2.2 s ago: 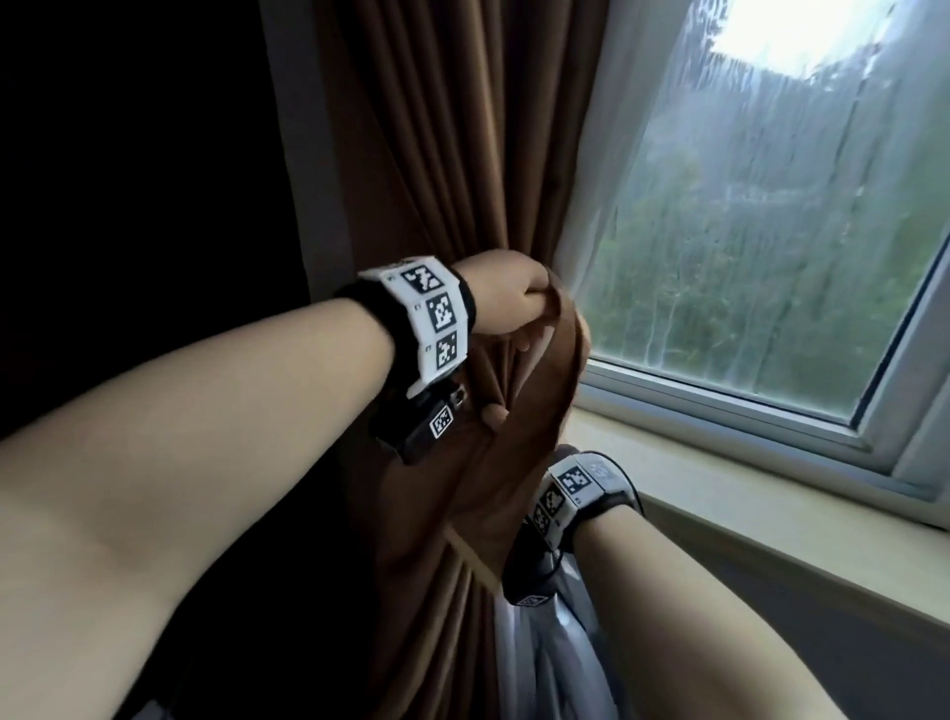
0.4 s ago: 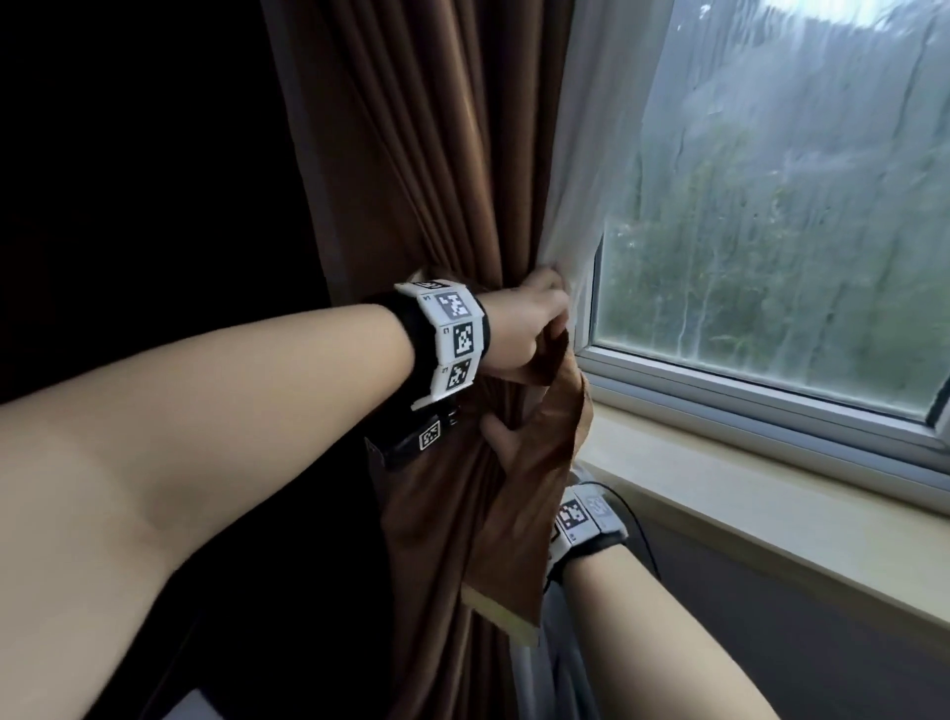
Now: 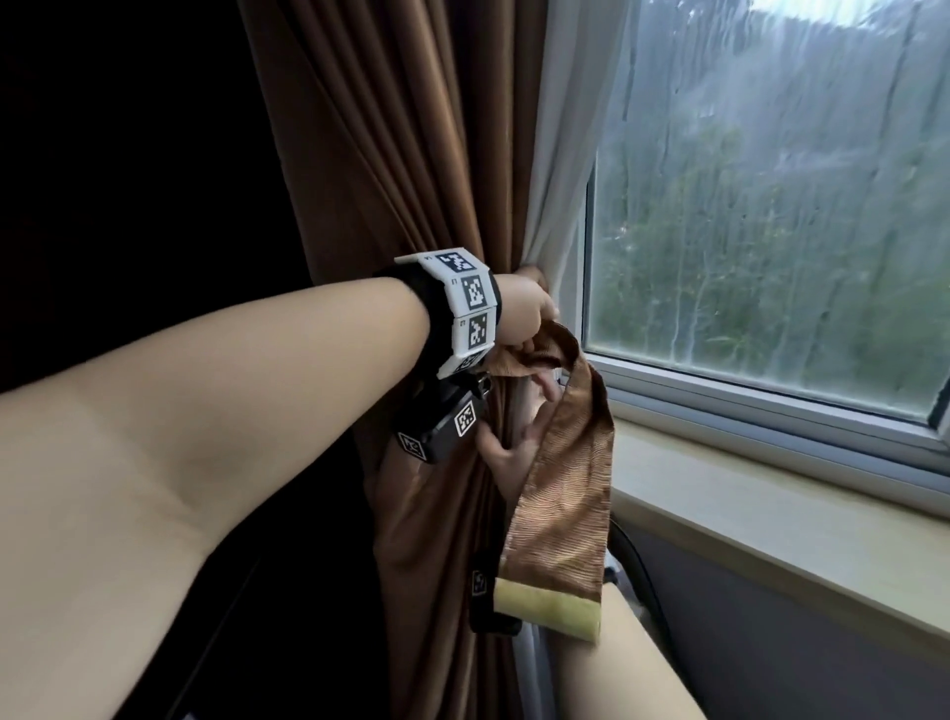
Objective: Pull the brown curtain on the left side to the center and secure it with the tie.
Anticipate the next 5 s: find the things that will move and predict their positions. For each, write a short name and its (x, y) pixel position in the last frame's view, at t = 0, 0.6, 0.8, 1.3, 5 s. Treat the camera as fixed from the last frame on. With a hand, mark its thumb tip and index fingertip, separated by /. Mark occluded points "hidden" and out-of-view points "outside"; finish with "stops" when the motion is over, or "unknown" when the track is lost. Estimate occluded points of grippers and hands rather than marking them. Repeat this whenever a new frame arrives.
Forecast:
brown fabric curtain tie: (572, 430) (547, 361) (539, 355) (530, 354) hidden
left hand: (538, 337)/(545, 332) (460, 335)/(425, 276) (433, 352)/(348, 319) (444, 355)/(456, 349) unknown

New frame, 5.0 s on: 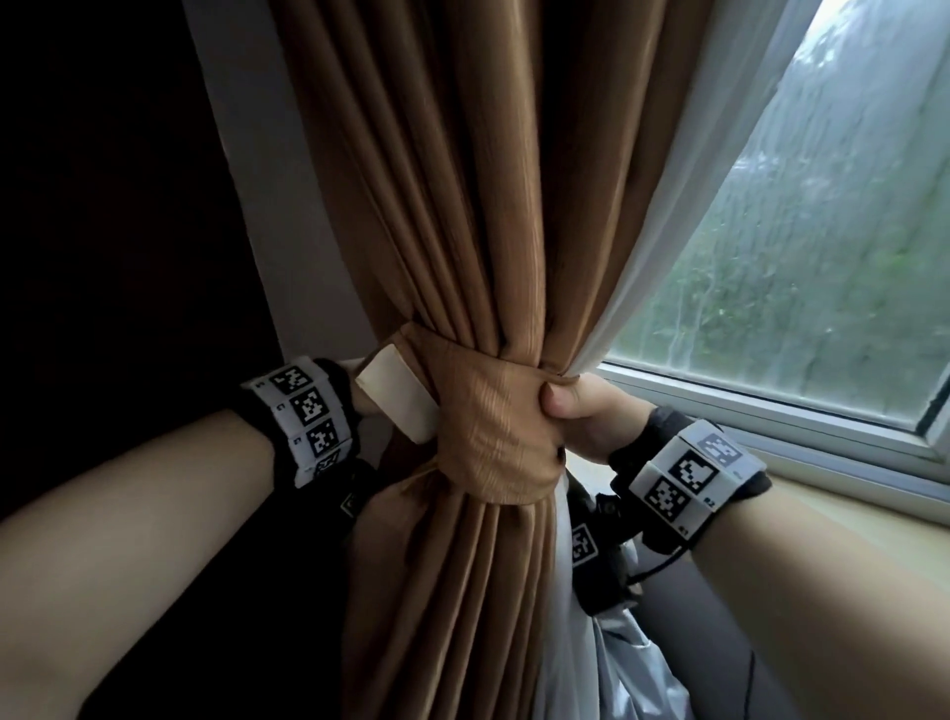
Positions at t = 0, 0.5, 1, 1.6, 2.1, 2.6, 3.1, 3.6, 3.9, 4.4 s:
brown curtain: hidden hidden (525, 281) (519, 269) (508, 271) (505, 252) (510, 236) (540, 241) (543, 243) (541, 254)
brown fabric curtain tie: hidden hidden (526, 343) (514, 314) (492, 331) (472, 325) (500, 303) (518, 297) (527, 295) (530, 297)

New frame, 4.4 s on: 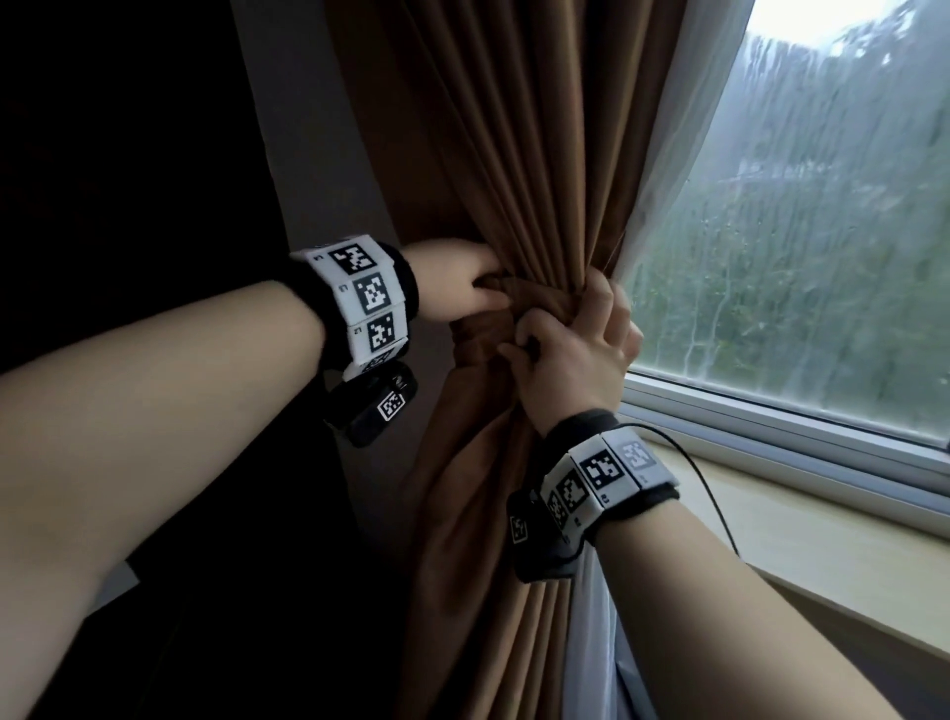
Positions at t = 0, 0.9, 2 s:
brown curtain: (542, 260) (526, 270) (473, 284)
brown fabric curtain tie: (531, 300) (523, 328) (488, 353)
left hand: (510, 292)/(509, 269) (486, 334)/(475, 304) (461, 367)/(455, 350)
right hand: (503, 350)/(521, 339) (504, 359)/(569, 305) (510, 295)/(493, 333)

